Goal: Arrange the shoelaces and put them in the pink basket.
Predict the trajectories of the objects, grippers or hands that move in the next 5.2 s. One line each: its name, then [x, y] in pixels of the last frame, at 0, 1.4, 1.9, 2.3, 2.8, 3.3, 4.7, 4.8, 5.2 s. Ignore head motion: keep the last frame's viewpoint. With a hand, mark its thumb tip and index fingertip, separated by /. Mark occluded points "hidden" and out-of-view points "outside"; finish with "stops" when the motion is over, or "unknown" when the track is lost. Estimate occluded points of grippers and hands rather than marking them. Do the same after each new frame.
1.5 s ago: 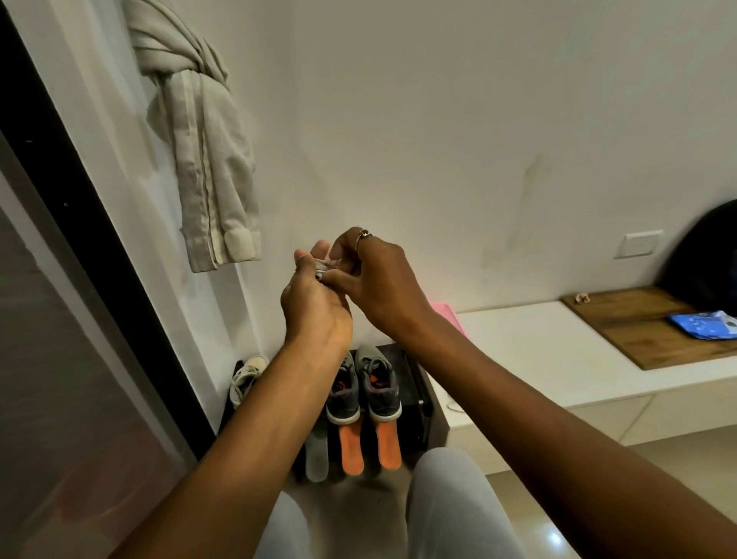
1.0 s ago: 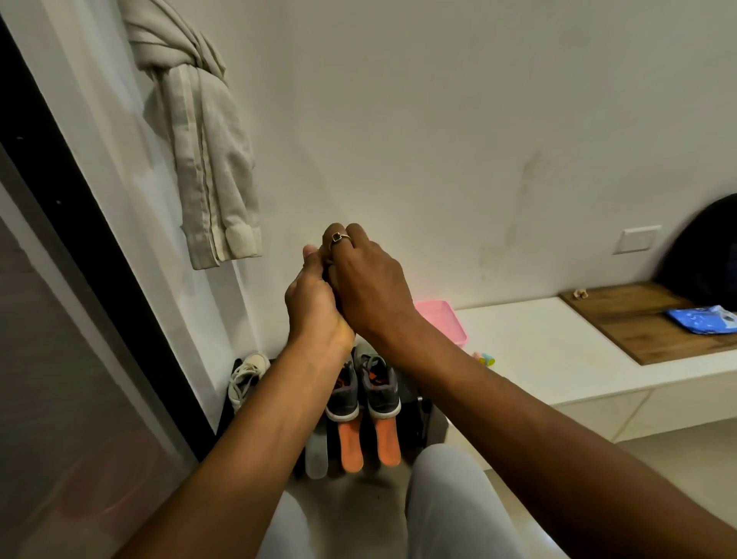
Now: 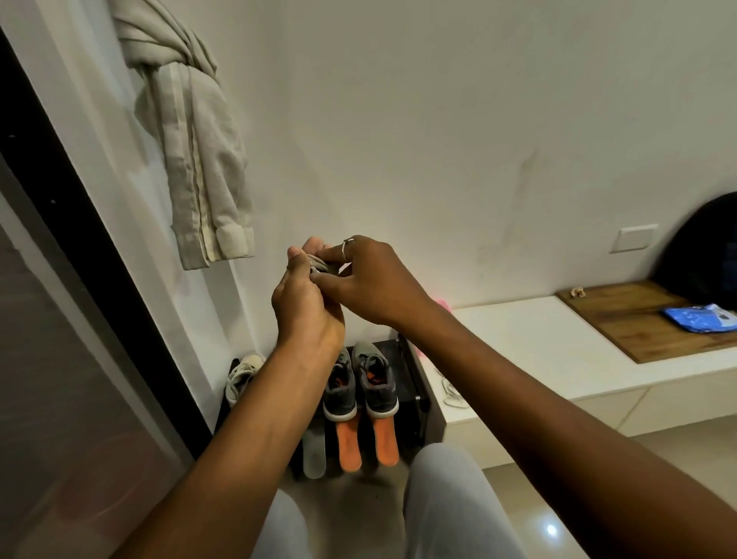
off-white shoelace: [319, 266] [327, 259] [380, 285] [392, 295] [424, 312] [424, 338] stops
off-white shoelace: [454, 394] [454, 394] [454, 394] [454, 394] [454, 394] [454, 394] [457, 387] [455, 385] [427, 354]
left hand: [296, 253]/[316, 243] [342, 256]/[363, 250] [344, 282]/[342, 272] [383, 286]/[384, 280] [417, 309]/[418, 308] [393, 332]/[399, 328] [404, 368]/[419, 362] [404, 367]/[418, 361] [428, 341]/[417, 314]
right hand: [315, 270]/[316, 260] [345, 255]/[347, 267] [388, 278]/[388, 281] [393, 293]/[397, 293] [427, 315]/[428, 316] [423, 338]/[428, 338] [465, 387]/[466, 390] [459, 382]/[465, 388] [427, 327]/[436, 335]

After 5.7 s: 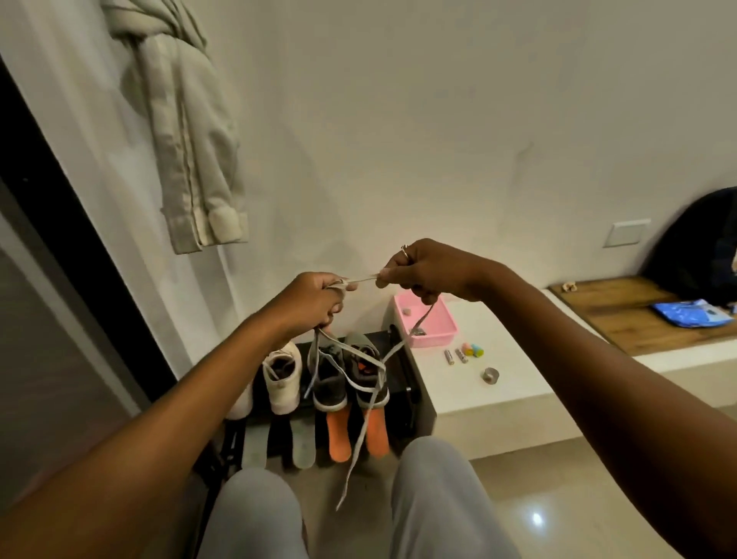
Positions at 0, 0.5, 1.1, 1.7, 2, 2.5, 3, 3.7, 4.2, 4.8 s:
off-white shoelace: [363, 357] [364, 338] [347, 260] [352, 274] [353, 272] [362, 303] [373, 298] [358, 239] [343, 240] [327, 284]
left hand: [337, 291]/[356, 289] [360, 280]/[358, 297] [309, 260]/[285, 247] [307, 304]/[291, 279] [334, 279]/[339, 297] [371, 276]/[374, 290] [368, 277]/[358, 255] [310, 195]/[334, 211] [269, 162]/[301, 171] [297, 189]/[320, 198]
right hand: [383, 275]/[381, 288] [349, 256]/[368, 282] [364, 247]/[365, 272] [373, 247]/[382, 274] [356, 251]/[372, 278] [351, 263]/[365, 282] [365, 272]/[381, 287] [404, 307]/[374, 305] [402, 341]/[387, 345] [373, 319]/[362, 317]

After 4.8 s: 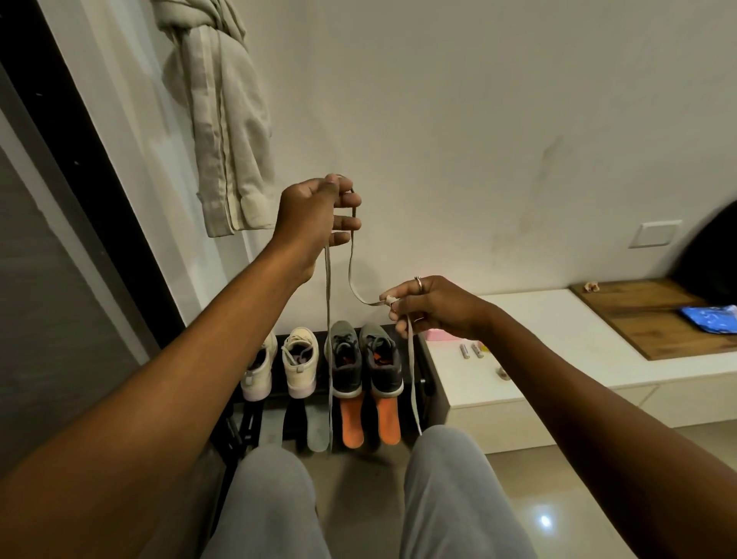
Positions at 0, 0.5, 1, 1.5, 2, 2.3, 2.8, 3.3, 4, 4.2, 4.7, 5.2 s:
off-white shoelace: [352, 271] [381, 288] [379, 278] [376, 272] [358, 267] [349, 262] [378, 276] [386, 295] [375, 310] [349, 245] [321, 284] [375, 310]
left hand: [329, 178]/[350, 187] [388, 272]/[381, 273] [362, 256]/[357, 276] [365, 253]/[362, 270] [313, 233]/[313, 247] [305, 229]/[311, 242] [328, 261]/[333, 264] [384, 288]/[390, 296] [379, 276]/[385, 288] [307, 232]/[324, 225] [288, 220]/[297, 211] [395, 272]/[398, 285]
right hand: [395, 308]/[384, 305] [387, 280]/[384, 277] [390, 280]/[387, 281] [371, 276]/[377, 272] [388, 275]/[383, 305] [378, 306]/[384, 305] [423, 235]/[407, 245] [392, 246]/[370, 250] [380, 256]/[371, 270] [390, 267]/[383, 281] [400, 289]/[395, 305] [387, 268]/[391, 286]

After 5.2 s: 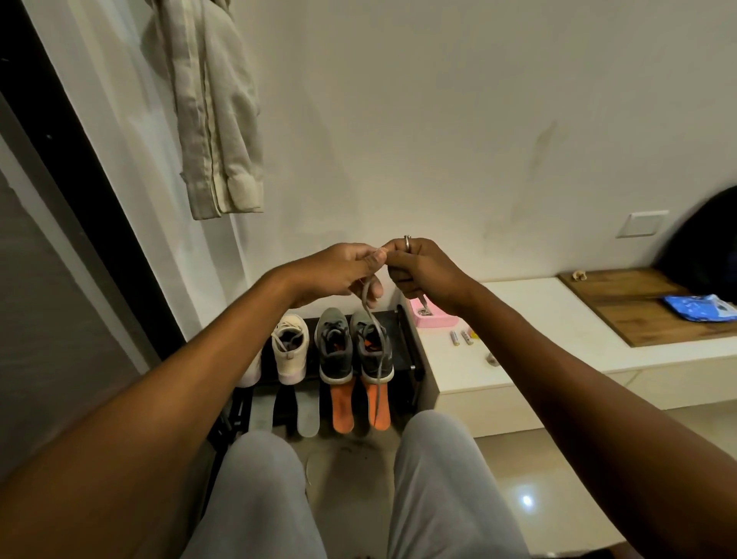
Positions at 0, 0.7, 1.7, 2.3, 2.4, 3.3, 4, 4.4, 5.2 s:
off-white shoelace: [367, 294] [364, 259] [388, 236] [364, 235] [363, 234] [360, 268] [352, 241] [347, 247] [332, 238]
left hand: [388, 255]/[391, 270] [376, 240]/[369, 267] [356, 200]/[348, 233] [374, 196]/[381, 218] [371, 192]/[382, 212] [368, 250]/[357, 278] [321, 185]/[337, 188] [331, 210]/[348, 221] [302, 200]/[323, 209]
right hand: [380, 252]/[384, 270] [371, 259]/[363, 261] [430, 258]/[426, 265] [359, 239]/[351, 212] [361, 236]/[352, 208] [361, 258]/[355, 277] [359, 245]/[354, 274] [352, 240]/[365, 261] [366, 243]/[372, 277]

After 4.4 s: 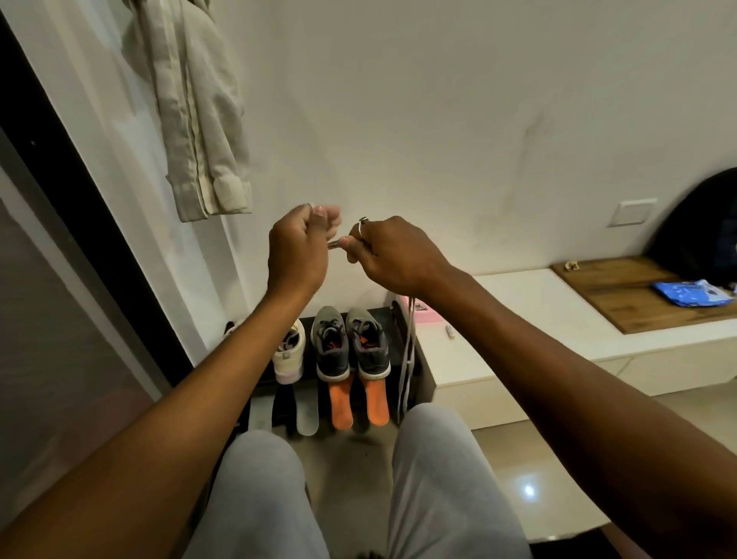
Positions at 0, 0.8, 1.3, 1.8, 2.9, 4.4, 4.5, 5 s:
off-white shoelace: [335, 244] [319, 235] [356, 265] [331, 245] [341, 279] [327, 263] [327, 271] [325, 276]
left hand: [318, 208]/[336, 218] [288, 198]/[309, 207] [347, 252]/[368, 275] [302, 201]/[319, 222] [323, 236]/[340, 264] [311, 255]/[332, 244] [314, 261]/[335, 250] [312, 264]/[331, 252]
right hand: [340, 237]/[354, 257] [354, 240]/[362, 273] [343, 218]/[382, 243] [357, 231]/[368, 276] [353, 246]/[360, 273] [326, 282]/[333, 279] [326, 283]/[333, 284] [335, 294]/[335, 290]

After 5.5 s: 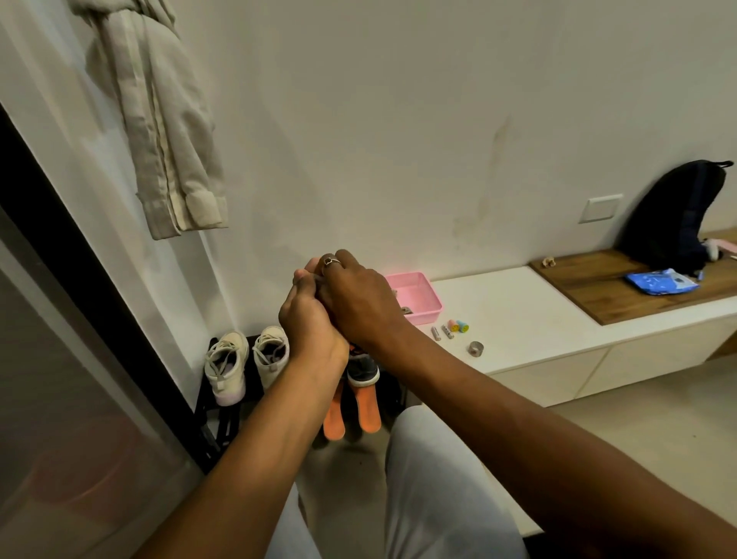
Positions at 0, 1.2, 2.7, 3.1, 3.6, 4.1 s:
off-white shoelace: [317, 282] [331, 290] [401, 302] stops
left hand: [312, 274]/[325, 267] [332, 292]/[345, 285] [398, 300]/[397, 297] [398, 296]/[397, 292] [403, 313]/[409, 309] [397, 315]/[404, 311]
right hand: [314, 276]/[326, 274] [341, 294]/[346, 308] [403, 306]/[409, 308] [407, 296]/[415, 298] [435, 327]/[441, 327] [432, 331]/[437, 334]

